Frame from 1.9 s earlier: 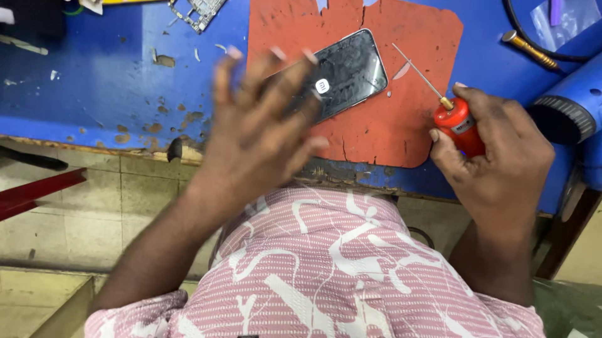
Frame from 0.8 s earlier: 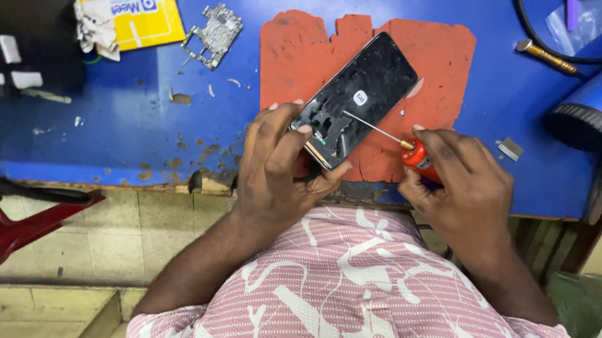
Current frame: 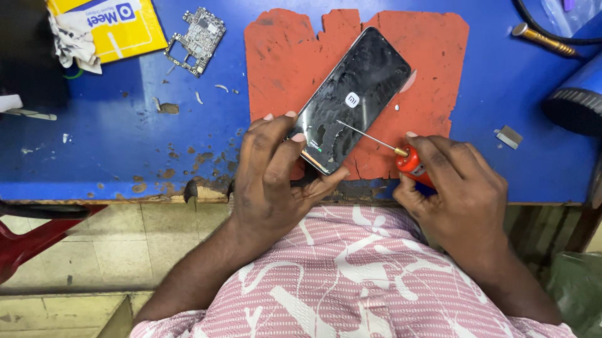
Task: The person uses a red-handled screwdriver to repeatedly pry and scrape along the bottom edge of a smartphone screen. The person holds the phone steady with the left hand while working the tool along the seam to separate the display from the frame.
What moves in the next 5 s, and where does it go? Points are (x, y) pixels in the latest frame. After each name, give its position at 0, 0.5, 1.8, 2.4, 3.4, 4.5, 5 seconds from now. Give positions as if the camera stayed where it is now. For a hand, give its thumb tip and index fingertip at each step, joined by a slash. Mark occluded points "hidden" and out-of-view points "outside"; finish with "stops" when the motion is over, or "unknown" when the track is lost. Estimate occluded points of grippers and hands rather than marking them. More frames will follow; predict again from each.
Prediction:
red-handled screwdriver tool: (414, 165) (410, 165) (400, 176) (402, 176) (392, 207) (402, 156) (390, 154)
left hand: (343, 172)/(300, 140) (343, 174)/(306, 137) (344, 177)/(305, 133) (342, 178)/(307, 133) (313, 221)/(305, 214) (181, 103)/(186, 84) (333, 165)/(287, 109)
right hand: (402, 178)/(412, 137) (398, 178)/(406, 137) (390, 190)/(395, 150) (394, 187)/(397, 147) (394, 227)/(381, 196) (398, 167)/(399, 131) (387, 162)/(385, 125)

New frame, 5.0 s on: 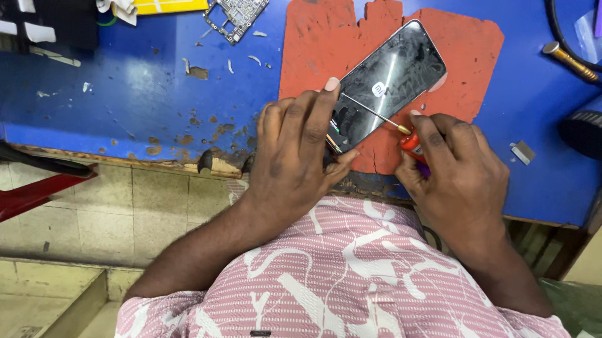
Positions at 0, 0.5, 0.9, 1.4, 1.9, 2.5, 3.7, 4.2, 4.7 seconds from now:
red-handled screwdriver tool: (414, 147) (412, 150) (412, 152) (414, 153) (411, 147) (408, 150) (409, 152) (413, 174) (435, 183)
left hand: (357, 151)/(329, 85) (356, 155)/(325, 90) (355, 154)/(327, 91) (355, 155)/(328, 91) (356, 154)/(328, 90) (357, 155)/(328, 91) (356, 156)/(326, 93) (345, 174)/(357, 152) (302, 213)/(284, 206)
right hand: (408, 155)/(415, 117) (408, 156)/(411, 118) (404, 162)/(411, 124) (407, 159)/(411, 120) (405, 155)/(409, 115) (402, 159)/(408, 119) (400, 161)/(406, 122) (409, 184)/(411, 147) (431, 181)/(439, 174)

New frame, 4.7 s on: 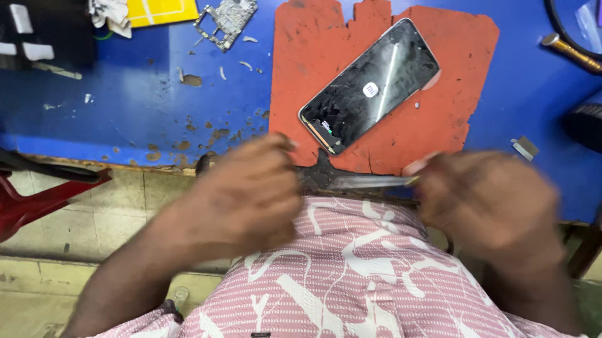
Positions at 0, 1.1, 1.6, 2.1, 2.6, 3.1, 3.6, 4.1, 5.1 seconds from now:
black smartphone with Mi logo: (370, 87) (362, 95) (362, 96) (363, 97) (362, 98) (363, 99) (363, 100) (363, 99) (365, 93)
red-handled screwdriver tool: (425, 185) (393, 156) (394, 159) (396, 162) (399, 164) (403, 165) (406, 166) (407, 168) (396, 208)
left hand: (294, 218)/(274, 213) (342, 164)/(295, 106) (341, 164)/(294, 106) (338, 164)/(295, 102) (338, 164)/(295, 101) (336, 163)/(295, 108) (334, 162)/(291, 114) (334, 162)/(292, 113) (290, 256)/(282, 240)
right hand: (422, 183)/(428, 176) (390, 160)/(385, 127) (387, 160)/(386, 132) (384, 165)/(387, 137) (384, 170)/(389, 139) (392, 170)/(394, 138) (398, 172)/(397, 139) (402, 175)/(398, 141) (397, 218)/(382, 206)

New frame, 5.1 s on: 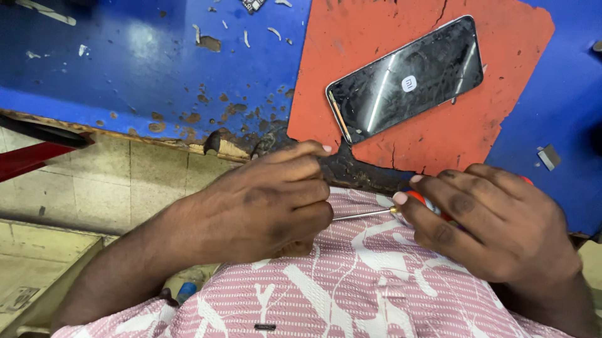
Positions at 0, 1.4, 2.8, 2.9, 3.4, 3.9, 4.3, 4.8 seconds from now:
red-handled screwdriver tool: (423, 204) (415, 153) (427, 166) (428, 166) (428, 169) (434, 172) stops
left hand: (310, 243)/(304, 226) (361, 155)/(335, 84) (359, 155)/(336, 90) (359, 155)/(336, 90) (359, 153)/(332, 93) stops
right hand: (421, 214)/(411, 200) (415, 160)/(416, 125) (429, 165)/(425, 137) (429, 164)/(424, 138) (429, 166)/(426, 141) (433, 167)/(431, 142) (434, 170)/(435, 144) (440, 171)/(437, 146)

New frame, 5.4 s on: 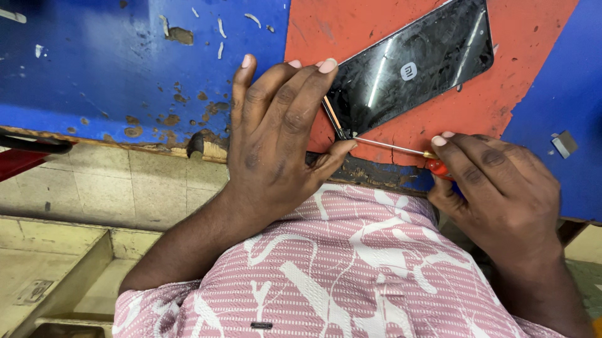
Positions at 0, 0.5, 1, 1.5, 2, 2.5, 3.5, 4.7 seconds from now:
black smartphone with Mi logo: (409, 69) (411, 70) (412, 71) (412, 71) (406, 69) (418, 61) (390, 57) (378, 54)
red-handled screwdriver tool: (439, 168) (434, 165) (438, 166) (433, 161) (432, 162) (428, 186) (525, 151) (535, 136)
left hand: (356, 143)/(324, 77) (360, 144)/(330, 75) (357, 145)/(331, 77) (354, 144)/(331, 77) (351, 143)/(324, 79) (361, 184)/(351, 173) (380, 113)/(371, 7) (402, 66)/(411, 15)
right hand: (438, 164)/(439, 139) (430, 161)/(432, 134) (435, 160)/(436, 133) (434, 163)/(434, 131) (434, 164)/(431, 133) (428, 185)/(429, 159) (500, 149)/(543, 126) (508, 132)/(558, 96)

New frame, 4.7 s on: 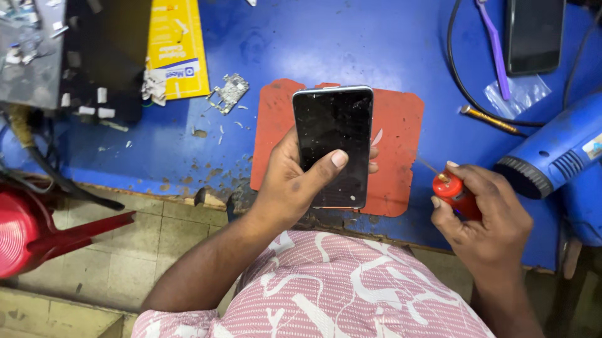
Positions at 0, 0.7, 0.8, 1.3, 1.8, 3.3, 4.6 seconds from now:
black smartphone with Mi logo: (334, 147) (372, 148) (372, 148) (371, 181) (388, 126) stops
red-handled screwdriver tool: (454, 192) (445, 208) (452, 204) (474, 161) (428, 184) (396, 195) (396, 196)
left hand: (342, 154)/(346, 127) (346, 146)/(367, 112) (344, 148)/(365, 112) (344, 174)/(352, 152) (354, 161)/(357, 115) (361, 169)/(355, 119) (361, 169)/(353, 118)
right hand: (439, 191)/(457, 166) (422, 216)/(435, 177) (428, 208)/(444, 177) (451, 162)/(468, 126) (406, 189)/(430, 158) (388, 200)/(396, 168) (390, 202)/(397, 172)

